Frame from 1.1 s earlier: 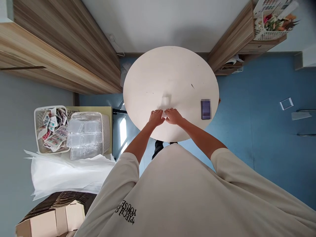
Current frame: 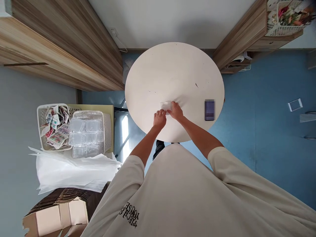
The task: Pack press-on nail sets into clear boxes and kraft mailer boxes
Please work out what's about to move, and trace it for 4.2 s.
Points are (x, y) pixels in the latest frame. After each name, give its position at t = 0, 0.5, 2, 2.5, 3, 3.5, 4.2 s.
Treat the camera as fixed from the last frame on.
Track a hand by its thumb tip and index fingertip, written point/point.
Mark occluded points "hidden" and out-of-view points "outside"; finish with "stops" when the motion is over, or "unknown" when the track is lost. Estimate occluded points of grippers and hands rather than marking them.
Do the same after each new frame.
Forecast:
foam-wrapped nail box: (166, 107) (166, 106) (138, 91) stops
left hand: (163, 117)/(166, 112) (166, 121)/(167, 113) (141, 107)/(142, 97) (142, 107)/(142, 97) (152, 120)/(150, 109) (142, 135)/(138, 126) (98, 143)/(92, 135)
right hand: (168, 111)/(170, 104) (168, 111)/(169, 106) (143, 94)/(143, 93) (152, 98)/(150, 98) (161, 108)/(160, 109) (150, 120)/(148, 122) (110, 133)/(109, 133)

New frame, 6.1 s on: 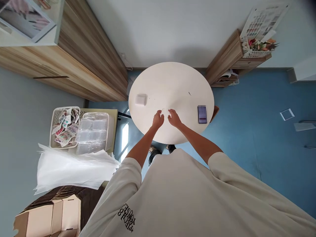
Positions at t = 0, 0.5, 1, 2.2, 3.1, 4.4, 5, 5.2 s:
left hand: (162, 116)/(162, 112) (166, 121)/(167, 114) (166, 118)/(168, 111) (164, 115)/(165, 112) (166, 112)/(166, 109) (165, 119)/(163, 112) (163, 117)/(163, 112) (161, 118)/(160, 113)
right hand: (169, 116)/(167, 110) (171, 118)/(170, 110) (175, 120)/(173, 115) (171, 115)/(168, 114) (170, 111)/(169, 113) (173, 107)/(172, 107) (175, 110)/(173, 110) (173, 110)/(170, 110)

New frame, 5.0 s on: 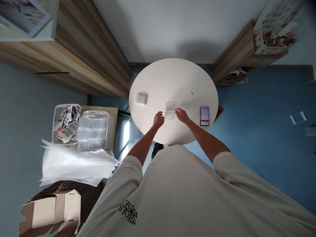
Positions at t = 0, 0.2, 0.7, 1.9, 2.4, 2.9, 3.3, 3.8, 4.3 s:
press-on nail set card: hidden hidden hidden hidden (21, 141) (23, 142) (17, 144) (20, 144) (29, 136)
left hand: (163, 118)/(163, 113) (160, 118)/(160, 113) (133, 116)/(134, 111) (64, 133)/(58, 130) (59, 134)/(61, 130) unknown
right hand: (176, 111)/(173, 110) (174, 111)/(171, 110) (147, 111)/(143, 111) (75, 128)/(72, 131) (72, 127)/(65, 125) (70, 126)/(69, 128) (67, 127)/(66, 129) (72, 123)/(70, 124) (73, 122)/(71, 121)

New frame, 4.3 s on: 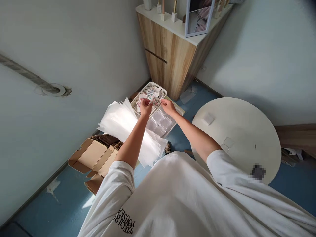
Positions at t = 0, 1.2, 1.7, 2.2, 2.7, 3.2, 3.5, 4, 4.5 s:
press-on nail set card: (156, 102) (259, 158) (250, 156) (251, 153) (251, 153) (242, 149) (236, 148) (229, 146) (227, 144)
right hand: (162, 104)/(160, 101) (234, 153)/(233, 148) (227, 154)/(226, 151) (232, 149)/(231, 143) (241, 145)/(237, 142) (236, 149)/(232, 146) (230, 153)/(227, 148) (225, 156)/(222, 149) (228, 152)/(223, 147)

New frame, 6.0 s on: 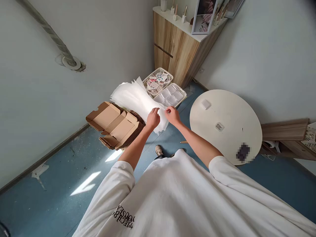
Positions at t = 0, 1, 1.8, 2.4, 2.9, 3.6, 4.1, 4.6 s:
clear hinged plastic box: (220, 126) (220, 126) (220, 126) hidden hidden hidden (219, 127) (214, 122)
press-on nail set card: (220, 126) (220, 126) (220, 126) hidden hidden hidden (218, 127) (213, 122)
long white foam wrapping sheet: (141, 102) (194, 104) (219, 114) (210, 108) (219, 106) (240, 119) (241, 116) (238, 116)
left hand: (157, 115)/(161, 108) (209, 116)/(210, 110) (219, 127)/(217, 122) (211, 129)/(212, 124) (214, 128)/(215, 123) (219, 129)/(221, 126) (214, 128)/(221, 123) (212, 125)/(216, 118)
right hand: (166, 111)/(166, 112) (230, 115)/(230, 117) (237, 133)/(238, 131) (216, 122)/(212, 121) (223, 121)/(221, 119) (234, 129)/(233, 129) (229, 136)/(227, 131) (225, 139)/(225, 134)

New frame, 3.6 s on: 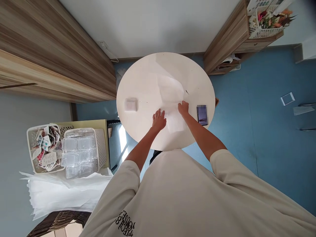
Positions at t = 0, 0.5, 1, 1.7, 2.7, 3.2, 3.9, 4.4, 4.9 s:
clear hinged plastic box: hidden (164, 115) (155, 116) (171, 119) (169, 118) (169, 118) (169, 119) (170, 118) (169, 123)
press-on nail set card: hidden (164, 115) (155, 116) (171, 119) (169, 119) hidden hidden hidden hidden
long white foam wrapping sheet: (170, 95) (167, 93) (165, 95) (165, 95) (163, 94) (164, 91) (163, 88) (163, 88) (165, 94)
left hand: (165, 119)/(164, 111) (161, 121)/(162, 109) (155, 121)/(153, 109) (168, 123)/(171, 113) (167, 134)/(166, 127) (162, 119)/(163, 121) (167, 125)/(170, 117) (166, 123)/(169, 118) (167, 125)/(168, 124)
right hand: (178, 102)/(179, 100) (179, 115)/(175, 110) (178, 120)/(176, 113) (176, 132)/(174, 128) (177, 125)/(175, 125) (175, 122)/(172, 121) (173, 124)/(169, 119) (173, 122)/(169, 120) (172, 124)/(169, 125)

